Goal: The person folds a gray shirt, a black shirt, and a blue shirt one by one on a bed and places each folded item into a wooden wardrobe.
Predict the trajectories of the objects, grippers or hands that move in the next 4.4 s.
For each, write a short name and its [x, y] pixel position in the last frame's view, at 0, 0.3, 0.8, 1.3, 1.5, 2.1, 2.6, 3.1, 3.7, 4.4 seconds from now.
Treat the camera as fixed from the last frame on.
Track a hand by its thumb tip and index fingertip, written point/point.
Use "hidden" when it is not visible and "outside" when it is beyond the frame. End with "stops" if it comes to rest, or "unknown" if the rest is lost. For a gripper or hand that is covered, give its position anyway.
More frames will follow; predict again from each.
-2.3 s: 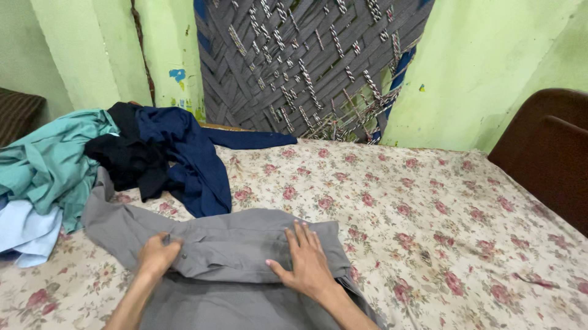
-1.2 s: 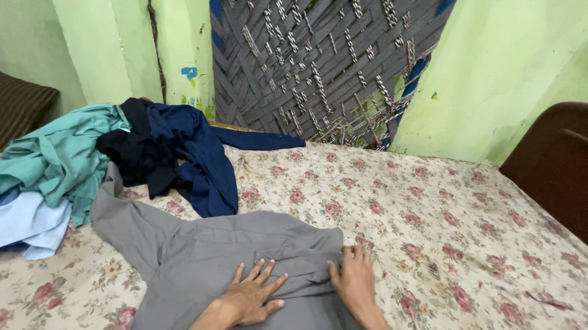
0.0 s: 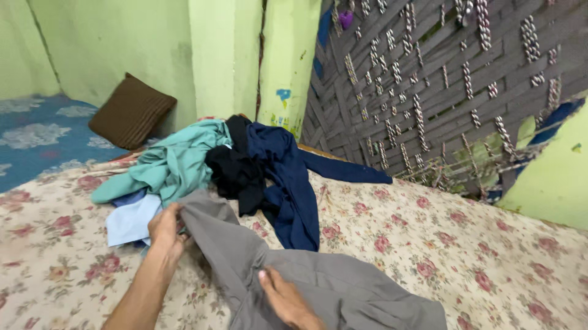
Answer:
gray shirt: [299, 286] [302, 292] [331, 310] [340, 323] [337, 320] outside outside outside outside outside
left hand: [182, 208]/[182, 207] [142, 203]/[147, 207] [313, 326]/[311, 326] [319, 327]/[310, 298] outside/[308, 311] [270, 299]/[253, 298] [286, 307]/[278, 286] outside/[346, 314] outside/[349, 327] outside
right hand: [261, 276]/[266, 268] [316, 255]/[305, 258] [365, 272]/[372, 273] [495, 315]/[476, 312] outside [339, 276]/[346, 255] outside outside outside outside

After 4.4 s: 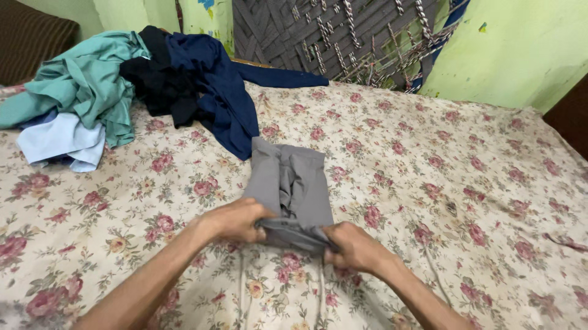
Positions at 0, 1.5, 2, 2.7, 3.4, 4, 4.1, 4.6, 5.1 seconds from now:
gray shirt: [288, 197] [283, 194] [300, 149] [295, 174] [365, 190] [399, 282] hidden hidden hidden
left hand: [251, 239]/[265, 234] [296, 230]/[306, 193] [264, 152]/[263, 150] [270, 166]/[273, 166] [319, 157]/[324, 151] [202, 141]/[246, 124] unknown
right hand: [323, 256]/[317, 242] [322, 170]/[330, 180] [326, 165]/[320, 186] [337, 170]/[336, 174] [431, 203]/[426, 199] outside unknown

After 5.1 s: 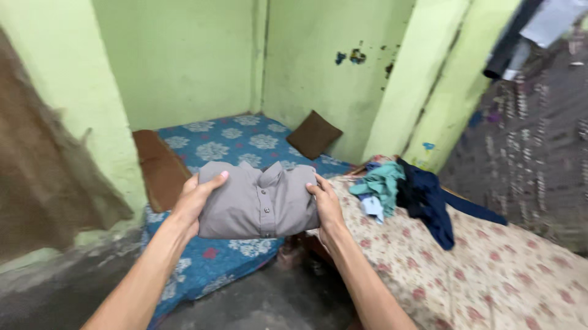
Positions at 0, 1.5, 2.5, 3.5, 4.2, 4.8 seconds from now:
gray shirt: [259, 201] outside outside outside outside outside
left hand: [222, 172]/[224, 168] outside unknown
right hand: [307, 183]/[308, 171] outside outside outside outside [43, 35]/[64, 45]

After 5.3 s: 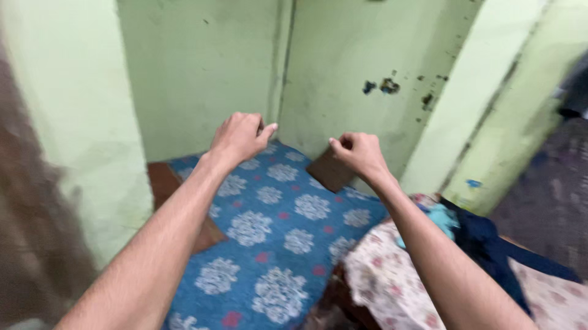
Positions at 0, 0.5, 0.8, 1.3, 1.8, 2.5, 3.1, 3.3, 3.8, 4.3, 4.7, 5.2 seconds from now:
black shirt: [469, 234] [469, 234] [469, 234] [469, 234] [469, 234] [469, 234] [469, 234] [447, 221] [482, 213] [586, 200] outside outside
teal green garment: [439, 218] [439, 218] [439, 218] [439, 218] [446, 225] [482, 211] [478, 270] stops
left hand: [272, 132]/[259, 138] [494, 187]/[472, 192] [484, 185]/[472, 187] [443, 223]/[432, 218] [430, 244]/[429, 247] [427, 230]/[423, 231] [451, 236]/[452, 233] [442, 241]/[446, 237] [486, 211]/[478, 214] outside outside outside
right hand: [331, 145]/[339, 149] [552, 211]/[549, 224] [534, 212]/[535, 222] [456, 235]/[457, 243] [453, 244]/[455, 253] [453, 237]/[457, 252] [458, 256]/[460, 268] [463, 252]/[459, 264] [480, 237]/[482, 232] outside outside outside

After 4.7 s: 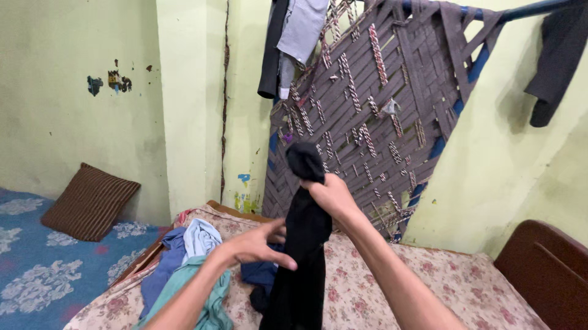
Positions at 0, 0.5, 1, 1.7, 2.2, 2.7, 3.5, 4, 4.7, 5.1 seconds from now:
black shirt: [301, 252] [246, 327] outside hidden hidden hidden outside outside outside outside
left hand: [289, 264]/[294, 221] [237, 238]/[238, 245] outside/[225, 317] outside outside outside outside outside outside outside/[231, 328]
right hand: [307, 187]/[305, 190] outside/[284, 317] outside outside outside outside outside outside outside outside

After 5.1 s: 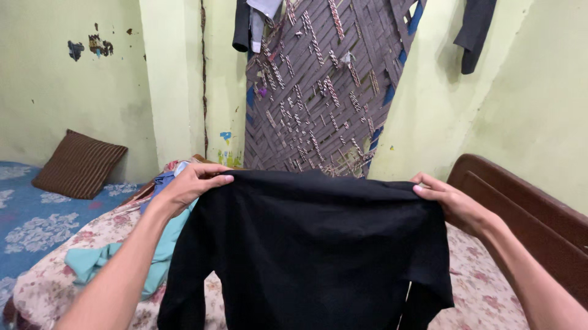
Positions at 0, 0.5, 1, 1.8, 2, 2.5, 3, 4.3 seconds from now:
black shirt: [312, 249] [319, 225] [335, 217] [307, 257] [315, 257] [312, 258] [305, 261] [309, 288]
left hand: [230, 181]/[235, 177] [263, 158]/[266, 153] [292, 154]/[291, 149] [355, 253]/[355, 249] [384, 270]/[386, 254] [361, 251]/[362, 250] [252, 260]/[248, 256] [262, 273]/[256, 275]
right hand: [412, 189]/[405, 196] [404, 175]/[407, 173] [399, 174]/[402, 172] [378, 283]/[387, 279] [389, 261]/[390, 262] [434, 263]/[433, 250] [363, 266]/[372, 256] [372, 297]/[386, 308]

